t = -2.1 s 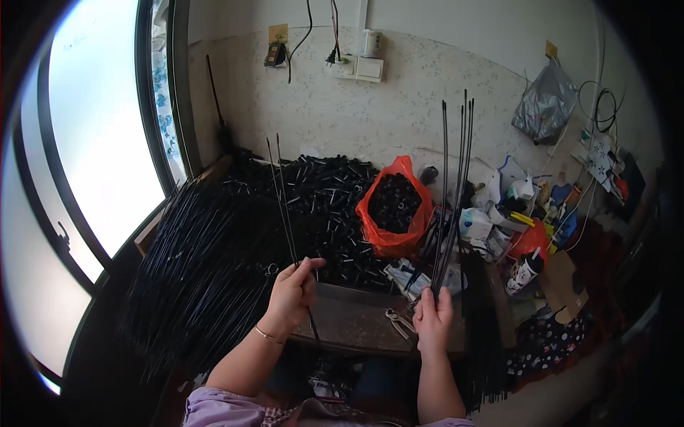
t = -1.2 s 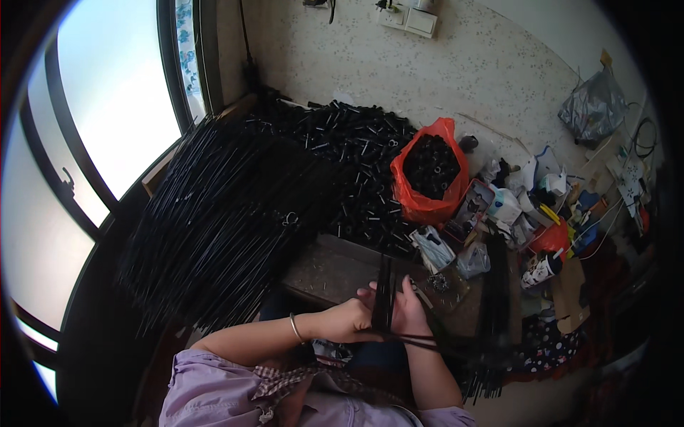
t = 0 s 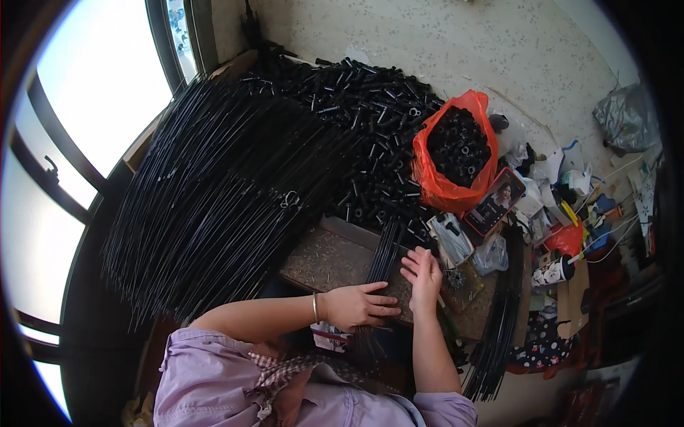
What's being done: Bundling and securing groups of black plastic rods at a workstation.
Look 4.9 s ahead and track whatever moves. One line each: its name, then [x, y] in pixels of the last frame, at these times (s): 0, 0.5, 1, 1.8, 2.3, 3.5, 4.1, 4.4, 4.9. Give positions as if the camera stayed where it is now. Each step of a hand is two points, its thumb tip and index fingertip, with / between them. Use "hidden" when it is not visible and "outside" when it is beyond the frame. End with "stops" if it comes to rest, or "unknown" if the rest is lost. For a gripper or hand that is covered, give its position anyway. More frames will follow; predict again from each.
bundle of thin black rods: [373, 288] [374, 284] [371, 290] [382, 283] [382, 284] [379, 296] [378, 296] [372, 286] [361, 300]
thin metal wire: hidden hidden hidden hidden [439, 247] [430, 316] [416, 322] [393, 316] hidden
left hand: [361, 329]/[386, 323] [371, 325]/[391, 311] [368, 326]/[386, 314] [403, 342]/[419, 332] [409, 311]/[418, 301] [414, 336]/[428, 316] [407, 338]/[413, 320] [378, 329]/[392, 299] [346, 331]/[374, 295]
right hand: [424, 250]/[419, 242] [375, 322]/[378, 302] [367, 329]/[366, 317] [447, 245]/[450, 240] [447, 260]/[444, 253] [442, 332]/[434, 326] [418, 333]/[415, 321] [411, 325]/[403, 316] [452, 239]/[454, 238]

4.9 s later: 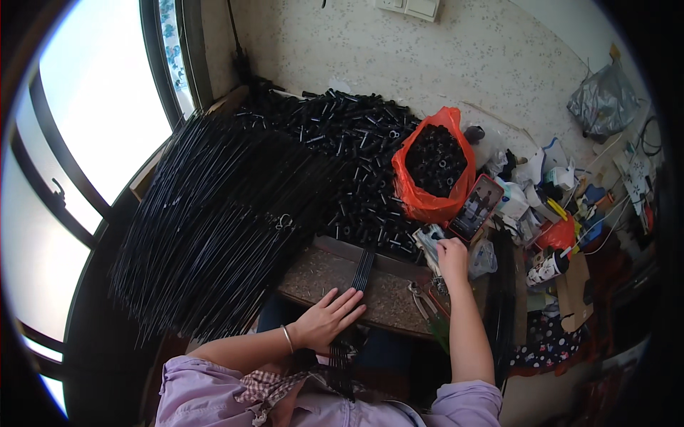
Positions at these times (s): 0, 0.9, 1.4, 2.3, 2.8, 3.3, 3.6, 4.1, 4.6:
right hand: [433, 245]/[435, 244] [390, 261]/[387, 258] [390, 261]/[386, 258] [392, 255]/[391, 250] [402, 260]/[394, 255] [395, 260]/[389, 256] [394, 256]/[389, 253] stops

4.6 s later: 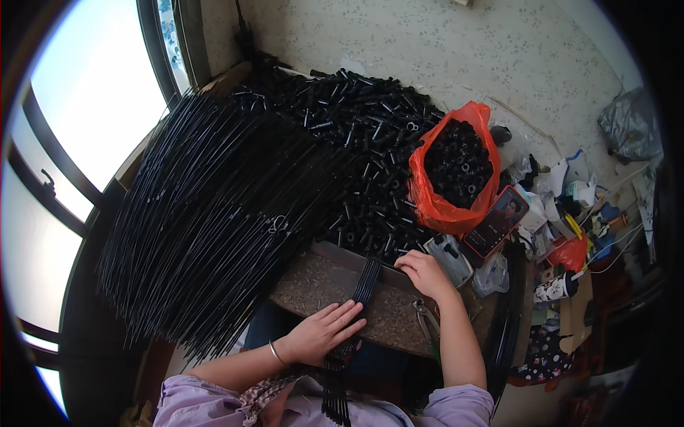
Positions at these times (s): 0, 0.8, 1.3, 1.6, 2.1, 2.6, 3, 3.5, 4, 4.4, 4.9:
thin metal wire: hidden hidden hidden hidden [426, 259] [394, 270] [400, 272] [390, 270] [397, 269] [396, 272] [385, 264]
right hand: [403, 266]/[399, 263] [400, 264]/[395, 260] [387, 260]/[385, 257] [440, 258]/[444, 256] [436, 267]/[437, 265] [410, 274]/[408, 270] [414, 278]/[410, 275] [407, 275]/[404, 271] [419, 279]/[411, 273] [418, 284]/[410, 279] [406, 271]/[400, 267]

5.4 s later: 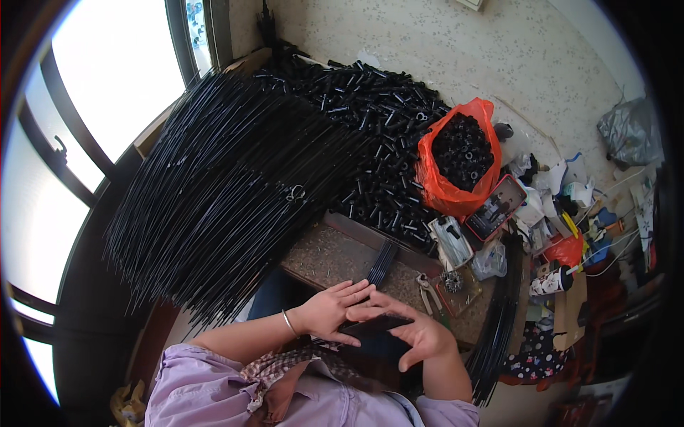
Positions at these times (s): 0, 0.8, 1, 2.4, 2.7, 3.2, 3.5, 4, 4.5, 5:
bundle of thin black rods: [364, 306] [361, 284] [365, 283] [374, 325] [362, 341] [350, 345] [349, 349] [342, 356] [339, 359] [338, 361]
black plastic sleeve: hidden hidden hidden [406, 123] [391, 128] [354, 232] [346, 239] [330, 253] [322, 273] [333, 286]
short black plastic hub: hidden hidden hidden hidden hidden hidden hidden hidden [342, 279] [363, 299]
thin metal wire: hidden hidden hidden hidden [392, 296] [381, 296] [383, 299] [379, 300] [371, 303] [376, 307]
thin metal wire: [391, 241] [195, 250] [166, 249] hidden hidden hidden hidden hidden hidden hidden
left hand: [356, 344]/[374, 303] [369, 260]/[373, 275] [353, 269]/[377, 275] [399, 127]/[410, 122] [391, 129]/[403, 120] [364, 239]/[359, 235] [353, 200]/[349, 198] [356, 262]/[353, 259] [344, 285]/[343, 277] [352, 303]/[358, 293]
right hand: [392, 354]/[374, 297] [381, 327]/[358, 309] [478, 285]/[459, 268] [396, 297]/[388, 296] [389, 296]/[380, 295] [384, 299]/[377, 297] [384, 305]/[378, 302] [382, 306]/[377, 303] [377, 306]/[374, 304] [365, 312]/[370, 306]

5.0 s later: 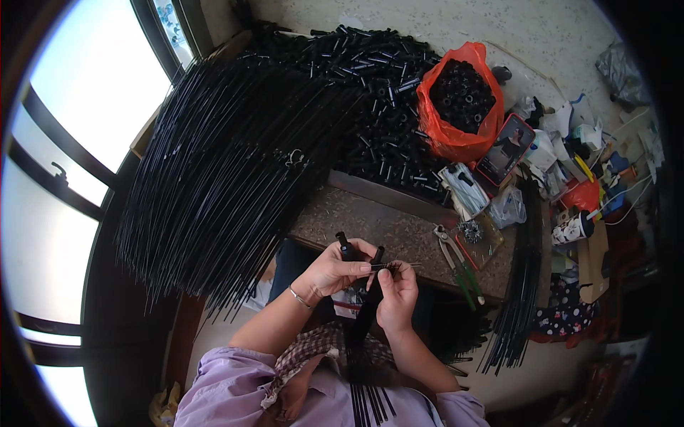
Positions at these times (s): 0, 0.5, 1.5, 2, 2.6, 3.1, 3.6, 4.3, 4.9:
bundle of thin black rods: [360, 329] [359, 330] [359, 325] [359, 328] [360, 336] [358, 338] [357, 335] [353, 342] [347, 339]
black plastic sleeve: [345, 248] [346, 247] [354, 263] [339, 257] [364, 221] [385, 241] [368, 246] [395, 266] [403, 304]
short black plastic hub: [378, 257] [375, 255] [379, 254] [367, 265] [375, 260] [374, 272] [366, 274] hidden hidden
thin metal wire: [393, 265] [392, 262] [382, 262] [366, 272] [380, 271] [391, 270] hidden hidden hidden
left hand: [367, 263]/[373, 252] [365, 264]/[371, 252] [374, 268]/[374, 255] [361, 277]/[361, 267] [388, 239]/[404, 228] [386, 257]/[375, 243] [378, 260]/[366, 252] [376, 314]/[385, 271] [370, 321]/[377, 308]
right hand: [383, 273]/[388, 266] [383, 269]/[387, 263] [385, 267]/[385, 264] [376, 279]/[359, 274] [379, 281]/[372, 278] [379, 279]/[373, 277] [371, 281]/[362, 278] [389, 292]/[380, 274] [381, 325]/[367, 302]

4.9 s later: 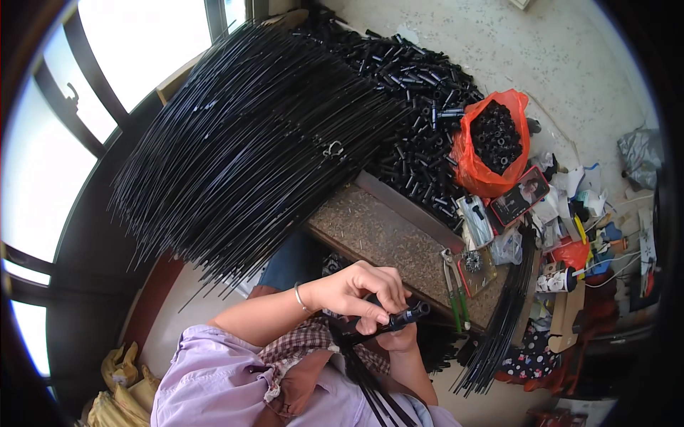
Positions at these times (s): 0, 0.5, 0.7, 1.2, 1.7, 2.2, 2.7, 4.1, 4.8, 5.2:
bundle of thin black rods: [351, 339] [388, 294] [376, 282] [361, 277] [347, 277] [345, 282] [356, 282] [371, 266] [412, 274] [388, 229]
green-handled pliers: [454, 288] [454, 288] [454, 288] [454, 288] [454, 288] [454, 288] [454, 288] [454, 288] [444, 282] [430, 300]
black plastic sleeve: [410, 315] [429, 266] [403, 267] [387, 265] [375, 267] [369, 273] [376, 257] [381, 251] [428, 266] [405, 204]
thin metal wire: hidden hidden hidden hidden hidden [374, 296] hidden hidden [419, 302] [407, 284]
left hand: [382, 325]/[390, 315] [403, 310]/[415, 262] [399, 299]/[399, 273] [379, 294]/[382, 273] [362, 295]/[370, 275] [362, 301]/[370, 283] [371, 307]/[383, 266] [380, 286]/[390, 270] [431, 304]/[434, 280] [414, 311]/[420, 195]
right hand: [382, 331]/[372, 307] [407, 289]/[411, 279] [382, 294]/[387, 284] [377, 293]/[377, 285] [365, 294]/[369, 284] [358, 302]/[365, 288] [360, 293]/[369, 279] [383, 283]/[404, 270] [437, 319]/[446, 303] [434, 353]/[448, 350]

